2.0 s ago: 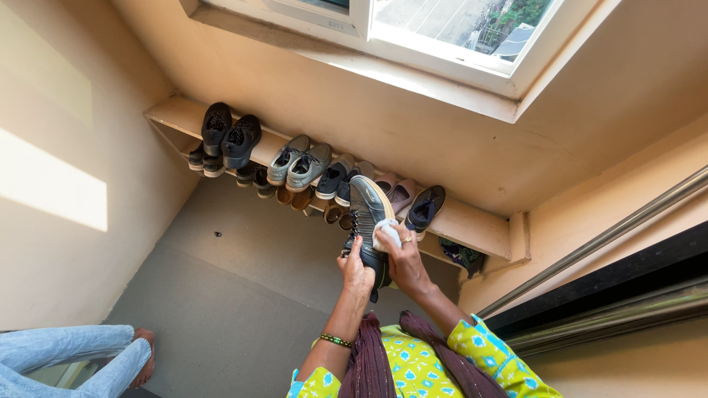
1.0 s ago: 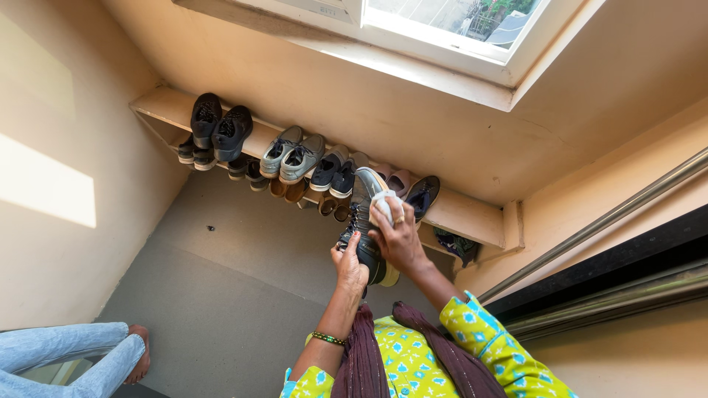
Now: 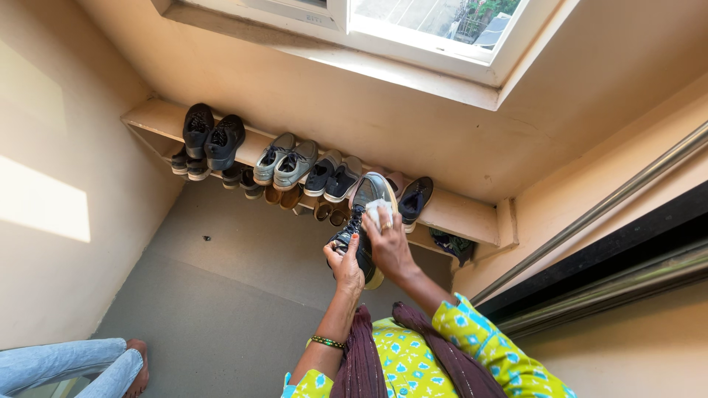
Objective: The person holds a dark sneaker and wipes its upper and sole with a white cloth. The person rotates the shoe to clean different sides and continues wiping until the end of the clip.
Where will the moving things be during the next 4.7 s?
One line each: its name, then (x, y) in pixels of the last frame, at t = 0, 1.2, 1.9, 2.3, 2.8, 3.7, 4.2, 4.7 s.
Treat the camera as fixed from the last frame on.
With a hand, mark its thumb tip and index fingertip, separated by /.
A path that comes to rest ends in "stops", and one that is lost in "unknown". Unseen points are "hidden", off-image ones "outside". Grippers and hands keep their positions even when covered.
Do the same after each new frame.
white cloth: (378, 212) (375, 246) (372, 227) (388, 219) (376, 227) (377, 229) (399, 186) (377, 241)
left hand: (353, 236)/(339, 238) (346, 234)/(334, 236) (345, 237)/(337, 240) (351, 238)/(335, 239) (351, 236)/(337, 240) (356, 237)/(333, 238) (369, 240)/(343, 238) (369, 242)/(345, 238)
right hand: (378, 234)/(366, 212) (373, 265)/(365, 247) (367, 248)/(363, 231) (392, 238)/(383, 221) (371, 247)/(365, 228) (372, 249)/(369, 230) (401, 209)/(390, 186) (386, 253)/(374, 236)

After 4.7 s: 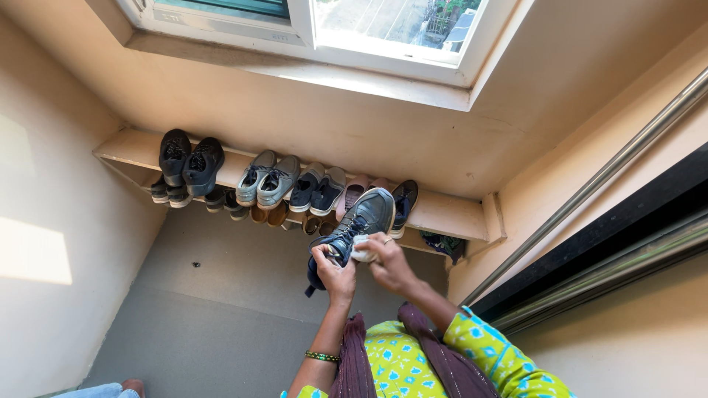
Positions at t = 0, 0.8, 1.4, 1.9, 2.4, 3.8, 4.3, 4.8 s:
dark sneaker with cream sole: (355, 232) (357, 242) (378, 255) (370, 245) (380, 255) (359, 248) (364, 255) (350, 244)
white cloth: (363, 248) (381, 220) (331, 243) (400, 224) (343, 234) (378, 223) (333, 234) (389, 218)
left hand: (355, 250)/(331, 249) (369, 265)/(359, 257) (384, 280)/(391, 273) (371, 277)/(375, 269) (380, 278)/(385, 270) (362, 278)/(364, 270) (371, 279)/(378, 271) (354, 277)/(355, 265)
right hand: (373, 259)/(360, 243) (398, 231)/(379, 224) (348, 241)/(322, 242) (414, 225)/(394, 224) (365, 241)/(337, 238) (383, 232)/(373, 228) (344, 244)/(334, 233) (396, 232)/(386, 222)

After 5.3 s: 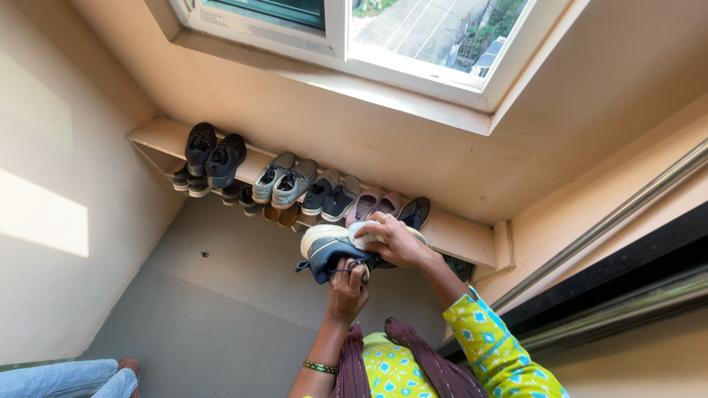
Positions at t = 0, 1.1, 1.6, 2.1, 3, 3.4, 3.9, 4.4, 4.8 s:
dark sneaker with cream sole: (356, 249) (355, 247) (359, 247) (365, 245) (361, 241) (359, 244) (361, 234) (369, 243) (382, 230)
white cloth: (363, 233) (412, 216) (392, 222) (398, 207) (381, 228) (369, 208) (368, 252) (383, 203) (391, 250)
left hand: (362, 278)/(362, 266) (357, 265)/(341, 258) (362, 263)/(339, 258) (365, 263)/(339, 258) (352, 251)/(332, 253) (355, 252)/(334, 254) (350, 248)/(333, 251) (362, 248)/(344, 250) (369, 245)/(355, 252)
right hand: (370, 250)/(360, 237) (419, 233)/(406, 221) (405, 238)/(388, 228) (399, 222)/(391, 205) (381, 244)/(375, 225) (365, 221)/(363, 205) (369, 270)/(362, 251) (383, 216)/(378, 199) (392, 269)/(384, 249)

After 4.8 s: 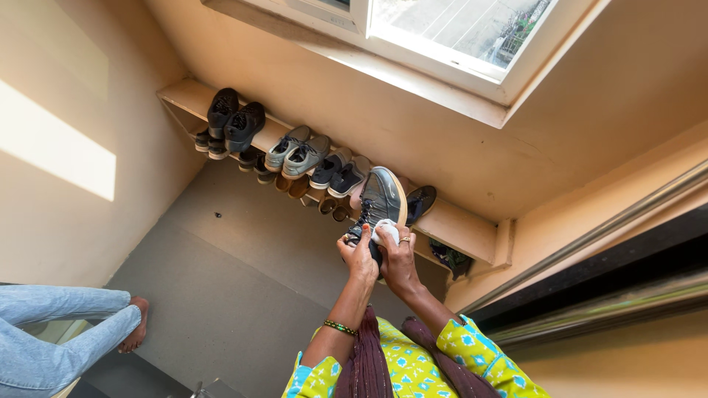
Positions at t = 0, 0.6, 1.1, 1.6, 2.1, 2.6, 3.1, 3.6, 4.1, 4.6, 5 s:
dark sneaker with cream sole: (379, 212) (385, 223) (376, 215) (374, 210) (368, 210) (366, 207) (363, 210) (374, 215) (374, 214) (372, 220) (364, 210)
white cloth: (385, 231) (401, 195) (398, 245) (396, 209) (401, 250) (394, 216) (401, 251) (398, 199) (400, 232) (395, 194) (377, 237)
left hand: (365, 226)/(351, 231) (378, 229)/(361, 231) (362, 226)/(351, 232) (366, 219)/(354, 224) (354, 217)/(353, 217) (353, 216)/(350, 217) (348, 218)/(344, 218) (359, 222)/(347, 223) (359, 222)/(345, 223) (359, 225)/(343, 224) (348, 219)/(334, 219)
right hand: (384, 250)/(378, 229) (399, 209)/(396, 191) (398, 260)/(392, 242) (400, 224)/(392, 206) (413, 268)/(395, 251) (395, 233)/(386, 216) (414, 269)/(394, 257) (397, 217)/(389, 207) (407, 243)/(394, 233) (395, 208)/(386, 192) (375, 251)/(371, 235)

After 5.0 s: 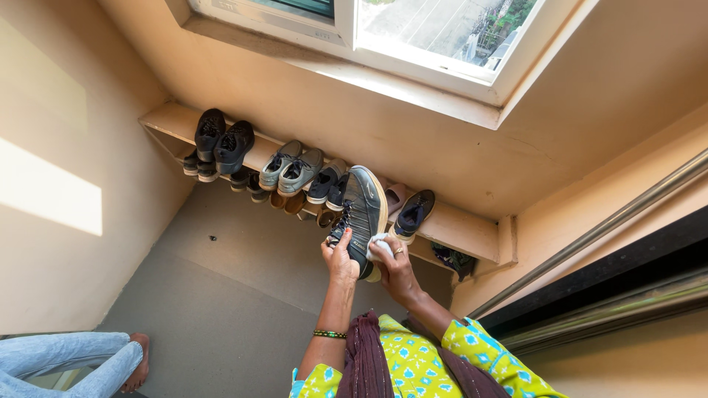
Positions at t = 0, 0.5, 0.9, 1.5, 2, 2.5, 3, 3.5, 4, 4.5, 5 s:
dark sneaker with cream sole: (363, 219) (354, 214) (355, 207) (351, 217) (357, 218) (366, 231) (374, 238) (373, 233) (367, 232) (360, 233) (359, 228)
white cloth: (378, 245) (377, 174) (357, 229) (377, 191) (368, 234) (383, 213) (341, 220) (396, 206) (379, 212) (366, 211) (415, 215)
left hand: (348, 229)/(334, 231) (350, 221)/(331, 224) (342, 220)/(326, 225) (357, 231)/(334, 226) (356, 235)/(333, 230) (380, 260)/(376, 247) (382, 261)/(385, 257) (375, 263)/(379, 256) (370, 262)/(373, 254) (367, 261)/(369, 253) (360, 254)/(355, 246)
right hand: (377, 260)/(372, 245) (380, 192)/(371, 172) (358, 246)/(350, 226) (375, 206)/(366, 186) (370, 247)/(364, 229) (389, 230)/(370, 211) (350, 230)/(333, 220) (405, 215)/(392, 201) (394, 224)/(374, 213) (377, 227)/(363, 212) (425, 225)/(410, 212)

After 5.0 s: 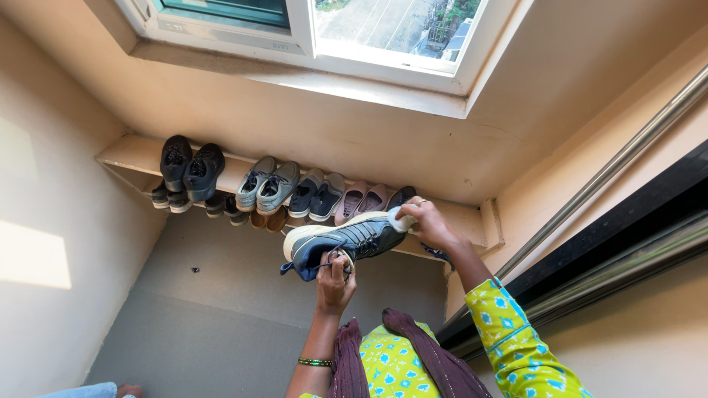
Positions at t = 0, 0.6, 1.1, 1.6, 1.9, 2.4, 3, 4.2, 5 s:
dark sneaker with cream sole: (347, 240) (352, 238) (348, 241) (353, 237) (355, 237) (357, 244) (355, 242) (350, 219) (354, 214)
white cloth: (402, 218) (382, 217) (369, 219) (411, 213) (389, 199) (376, 242) (372, 230) (388, 250) (394, 231)
left hand: (352, 266)/(346, 259) (355, 263)/(350, 257) (358, 257)/(345, 252) (352, 254)/(332, 251) (353, 251)/(329, 249) (350, 250)/(328, 251) (346, 248)/(330, 249) (336, 225)/(332, 224) (341, 216)/(345, 213)
right hand: (413, 226)/(396, 215) (398, 228)/(375, 217) (387, 235)/(366, 218) (422, 233)/(405, 214) (400, 217)/(385, 196) (380, 263)/(368, 240) (377, 253)/(364, 227) (393, 266)/(381, 253) (390, 253)/(383, 238)

